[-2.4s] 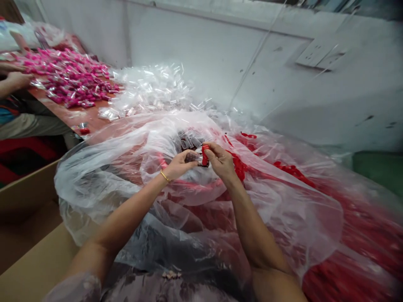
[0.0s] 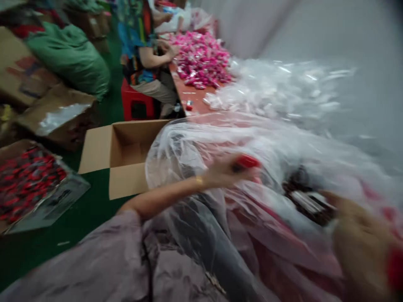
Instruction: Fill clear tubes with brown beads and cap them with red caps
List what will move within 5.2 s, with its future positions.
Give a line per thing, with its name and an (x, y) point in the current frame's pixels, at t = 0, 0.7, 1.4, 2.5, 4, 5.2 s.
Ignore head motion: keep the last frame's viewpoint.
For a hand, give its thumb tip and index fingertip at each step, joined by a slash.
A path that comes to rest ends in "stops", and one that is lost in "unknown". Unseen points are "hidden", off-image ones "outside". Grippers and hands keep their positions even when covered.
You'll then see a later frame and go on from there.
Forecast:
clear tube of brown beads: hidden (309, 200) (304, 189) (321, 184) (314, 192) (314, 201)
red cap: hidden hidden hidden outside (327, 191) (329, 206)
left hand: (256, 173)/(255, 169) (183, 135)/(197, 124) (287, 194)/(284, 191) (348, 196)/(330, 184) (326, 210)/(320, 202) (333, 221)/(318, 209)
right hand: (326, 203)/(312, 198) (306, 204)/(321, 198) (368, 228)/(348, 216) outside/(390, 213) (336, 197)/(318, 180) outside/(377, 173)

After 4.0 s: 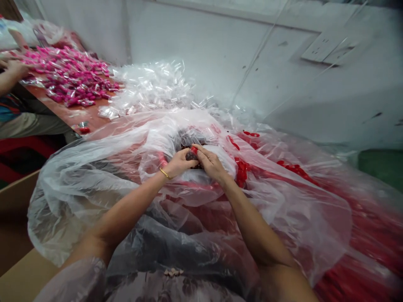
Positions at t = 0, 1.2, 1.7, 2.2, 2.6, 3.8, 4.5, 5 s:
red cap: (195, 150) (198, 159) hidden hidden hidden hidden hidden hidden
clear tube of brown beads: hidden hidden hidden hidden (184, 137) hidden (195, 154) (192, 151)
red cap: hidden hidden (240, 170) (233, 146) (211, 148) (216, 148) (208, 145) (207, 147)
right hand: (197, 152)/(190, 145) (223, 125)/(202, 127) (239, 175)/(240, 173) (229, 154)/(229, 150) (209, 153)/(207, 152) (213, 152)/(212, 151) (207, 150)/(205, 149) (201, 149)/(202, 150)

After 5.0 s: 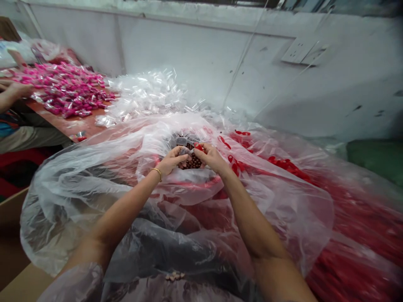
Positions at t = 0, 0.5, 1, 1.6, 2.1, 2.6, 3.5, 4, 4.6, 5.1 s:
clear tube of brown beads: (185, 152) (184, 152) (184, 157) (184, 166) hidden hidden hidden hidden hidden hidden
red cap: (199, 148) (189, 148) (190, 155) hidden hidden hidden hidden hidden hidden hidden
red cap: hidden hidden hidden hidden (233, 158) (236, 150) (206, 153) (207, 152) (213, 151) (216, 146)
left hand: (192, 156)/(189, 153) (192, 155)/(188, 152) (195, 165)/(190, 160) (189, 172)/(186, 171) unknown
right hand: (193, 150)/(195, 150) (192, 152)/(184, 146) (192, 156)/(188, 155) (173, 145)/(172, 139) (234, 157)/(233, 162) (229, 152)/(232, 148) (200, 152)/(200, 155) (201, 152)/(201, 154) (210, 148)/(206, 150) (209, 144)/(211, 148)

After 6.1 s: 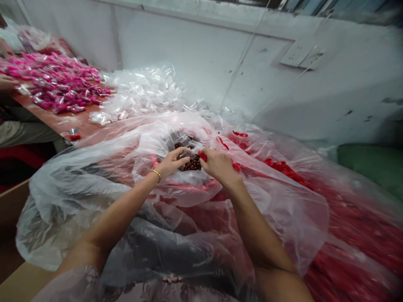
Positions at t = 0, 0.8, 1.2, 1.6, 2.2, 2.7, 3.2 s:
red cap: (202, 155) (187, 148) (185, 150) (185, 150) (189, 156) stops
left hand: (192, 159)/(192, 154) (193, 158)/(187, 159) (191, 158)/(185, 160) (192, 163)/(185, 161) (187, 166)/(185, 162) (185, 164)/(184, 160) (183, 164)/(184, 160)
right hand: (202, 158)/(199, 155) (188, 145)/(183, 146) (185, 150)/(179, 147) (185, 150)/(179, 147) (192, 169)/(184, 146) (190, 166)/(184, 150) (188, 165)/(184, 148)

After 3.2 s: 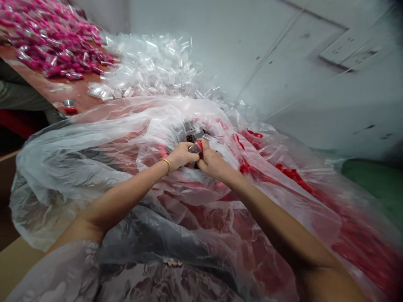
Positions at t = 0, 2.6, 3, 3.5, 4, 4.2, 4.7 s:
clear tube of brown beads: hidden hidden (197, 142) (187, 143) (198, 138) (197, 141) (200, 144)
red cap: hidden (210, 140) (218, 143) (218, 143) (223, 143) (220, 141) (206, 138)
left hand: (196, 159)/(196, 155) (189, 155)/(184, 153) (194, 146)/(189, 145) (183, 150)/(184, 151) (202, 147)/(201, 137) (207, 148)/(201, 141) (208, 153)/(205, 145)
right hand: (200, 160)/(197, 141) (208, 142)/(204, 139) (211, 143)/(207, 140) (211, 143)/(207, 142) (224, 143)/(212, 141) (225, 140)/(212, 145) (209, 141)/(201, 139)

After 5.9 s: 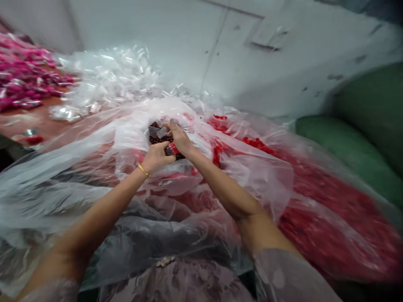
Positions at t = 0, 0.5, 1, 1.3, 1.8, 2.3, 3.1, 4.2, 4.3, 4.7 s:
clear tube of brown beads: hidden hidden hidden (157, 126) (168, 140) (170, 135) (170, 142) (168, 144) stops
red cap: hidden (215, 153) (220, 134) (194, 137) (194, 136) (198, 135) (175, 132) (171, 135) (171, 135) (172, 138)
right hand: (174, 120)/(164, 126) (214, 155)/(214, 154) (214, 133)/(213, 138) (190, 134)/(189, 141) (189, 134)/(188, 141) (196, 133)/(195, 139) (177, 134)/(178, 139) unknown

